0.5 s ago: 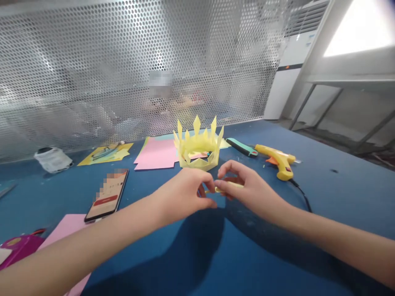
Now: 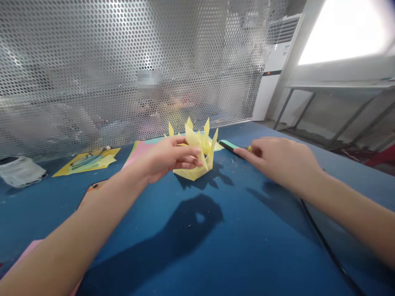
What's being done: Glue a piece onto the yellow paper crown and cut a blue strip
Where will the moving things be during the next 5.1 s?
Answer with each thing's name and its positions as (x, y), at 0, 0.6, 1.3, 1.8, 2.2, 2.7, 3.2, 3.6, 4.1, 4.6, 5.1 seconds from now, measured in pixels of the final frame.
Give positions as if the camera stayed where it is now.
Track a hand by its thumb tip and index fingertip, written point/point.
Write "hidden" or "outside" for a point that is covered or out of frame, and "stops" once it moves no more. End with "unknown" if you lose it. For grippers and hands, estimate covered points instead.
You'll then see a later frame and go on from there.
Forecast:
small folded yellow paper piece: (196, 146) (184, 147) (188, 150) (190, 154) (190, 154) (189, 155) (187, 152) (187, 153) (188, 155) (189, 155) (192, 158)
yellow hot glue gun: (251, 150) (258, 152) (248, 141) (234, 153) (234, 153) (235, 155) (235, 158) (236, 158) (236, 157) (242, 161) (238, 159)
left hand: (203, 152)/(201, 153) (191, 155)/(190, 156) (190, 154)/(189, 160) (194, 157)/(189, 164) (196, 159)/(189, 164) (195, 158)/(189, 164) (192, 156)/(187, 162) (193, 157)/(188, 163) (195, 158)/(188, 165) (191, 155)/(189, 164) (198, 161)/(191, 168)
right hand: (237, 151)/(265, 165) (258, 157)/(266, 160) (234, 156)/(248, 152) (235, 163)/(241, 164) (236, 163)/(242, 164) (238, 164)/(246, 166) (236, 165)/(245, 169) (233, 164)/(240, 168) (232, 164)/(242, 170) (231, 167)/(237, 168) (229, 166)/(236, 167)

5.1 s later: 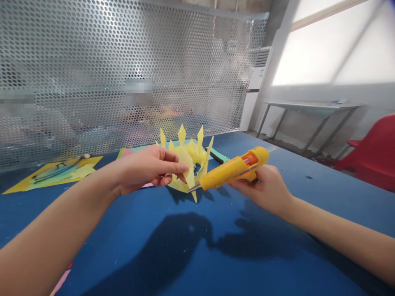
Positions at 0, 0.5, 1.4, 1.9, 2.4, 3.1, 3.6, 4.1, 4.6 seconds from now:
small folded yellow paper piece: (188, 169) (185, 167) (185, 171) (185, 172) (184, 172) (185, 173) (185, 174) (184, 173) (181, 159)
yellow hot glue gun: (236, 169) (239, 172) (239, 172) (240, 173) (241, 176) (240, 177) (239, 177) (241, 173) (248, 166)
left hand: (195, 172)/(186, 181) (193, 171)/(184, 179) (195, 173)/(184, 181) (197, 174)/(186, 181) (193, 174)/(185, 182) (193, 176)/(184, 184) (191, 179)/(184, 185) (191, 174)/(184, 181) (185, 160)/(182, 169)
right hand: (228, 177)/(233, 178) (230, 178)/(234, 177) (234, 177)/(232, 171) (235, 176)/(229, 168) (233, 178)/(230, 171) stops

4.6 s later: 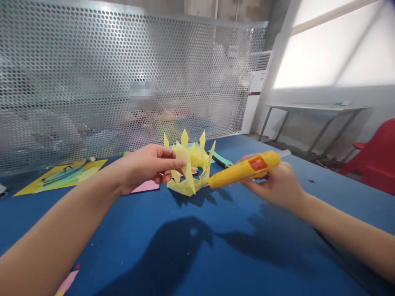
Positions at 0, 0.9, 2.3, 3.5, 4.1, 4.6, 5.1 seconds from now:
small folded yellow paper piece: (185, 164) (189, 160) (194, 168) (195, 168) (195, 172) (205, 180) (218, 190)
yellow paper crown: (190, 169) (190, 169) (193, 169) (193, 169) (197, 171) (204, 176) (210, 179)
yellow hot glue gun: (252, 168) (259, 161) (259, 164) hidden hidden hidden (261, 155)
left hand: (189, 164)/(186, 173) (190, 164)/(189, 168) (195, 183)/(198, 184) (192, 184)/(194, 187) (192, 186)/(198, 189) (201, 197)/(205, 201) (209, 208)/(215, 213)

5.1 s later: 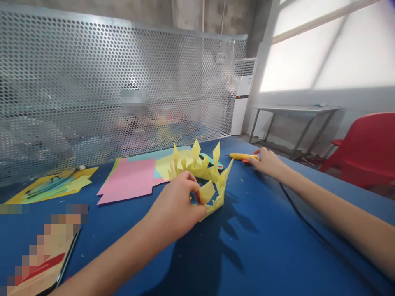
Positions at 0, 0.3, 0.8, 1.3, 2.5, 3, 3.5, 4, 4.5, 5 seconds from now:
small folded yellow paper piece: (207, 192) (208, 192) (206, 187) (206, 187) (210, 183) (204, 183) (217, 141) (214, 152) stops
yellow paper crown: (199, 183) (200, 183) (202, 182) (203, 182) (202, 183) (203, 179) (212, 157) (209, 160) (202, 161) (202, 161)
yellow hot glue gun: (246, 157) (235, 155) (243, 155) stops
pink paper sheet: (128, 179) (128, 179) (128, 179) (128, 179) (128, 179) (128, 179) (128, 179) (128, 179) (113, 191) (93, 192)
left hand: (199, 210)/(203, 214) (199, 210)/(205, 214) (201, 208)/(206, 209) (208, 205)/(205, 208) (209, 206)/(200, 207) (203, 199)/(197, 202) (175, 171)/(173, 157) (162, 188)/(161, 181) (164, 187)/(162, 181) (163, 180)/(161, 173)
right hand: (248, 159)/(251, 155) (237, 162)/(237, 157) (216, 179)/(205, 176) unknown

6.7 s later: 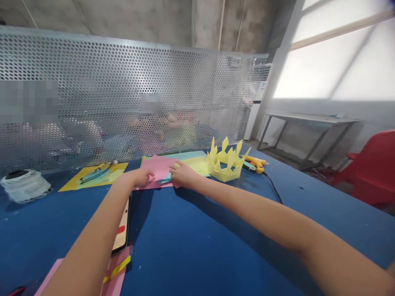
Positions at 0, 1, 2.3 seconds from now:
pink paper sheet: (156, 170) (156, 179) (156, 179)
light blue paper sheets: (180, 163) (180, 135) (255, 101)
left hand: (154, 184)/(154, 179) (149, 164)/(151, 160) (208, 136)/(182, 110)
right hand: (171, 184)/(168, 176) (208, 122)/(207, 125) (292, 130)/(279, 121)

